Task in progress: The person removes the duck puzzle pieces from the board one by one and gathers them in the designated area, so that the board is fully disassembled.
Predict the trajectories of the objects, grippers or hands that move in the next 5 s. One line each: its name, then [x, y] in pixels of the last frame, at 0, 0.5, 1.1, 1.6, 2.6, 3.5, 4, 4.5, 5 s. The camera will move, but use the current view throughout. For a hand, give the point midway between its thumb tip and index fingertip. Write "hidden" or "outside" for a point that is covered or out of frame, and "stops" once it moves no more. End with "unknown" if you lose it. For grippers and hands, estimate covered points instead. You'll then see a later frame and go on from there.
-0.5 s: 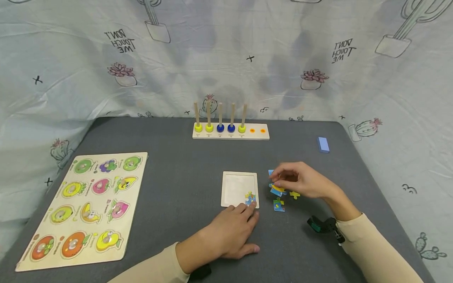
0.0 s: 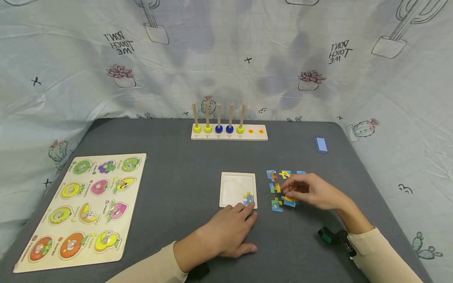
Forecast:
blue and yellow jigsaw edge piece: [289, 201] [295, 206] stops
blue and yellow jigsaw corner piece: [248, 199] [248, 199] [248, 199] [248, 199] [248, 199] [251, 197] [251, 196] [256, 195] [275, 196]
left hand: [255, 234] [256, 233] [253, 229] [253, 223] [230, 195] stops
right hand: [285, 194] [290, 201] [289, 203] [286, 198] [255, 194] [248, 196] [247, 196] [256, 194] [274, 195]

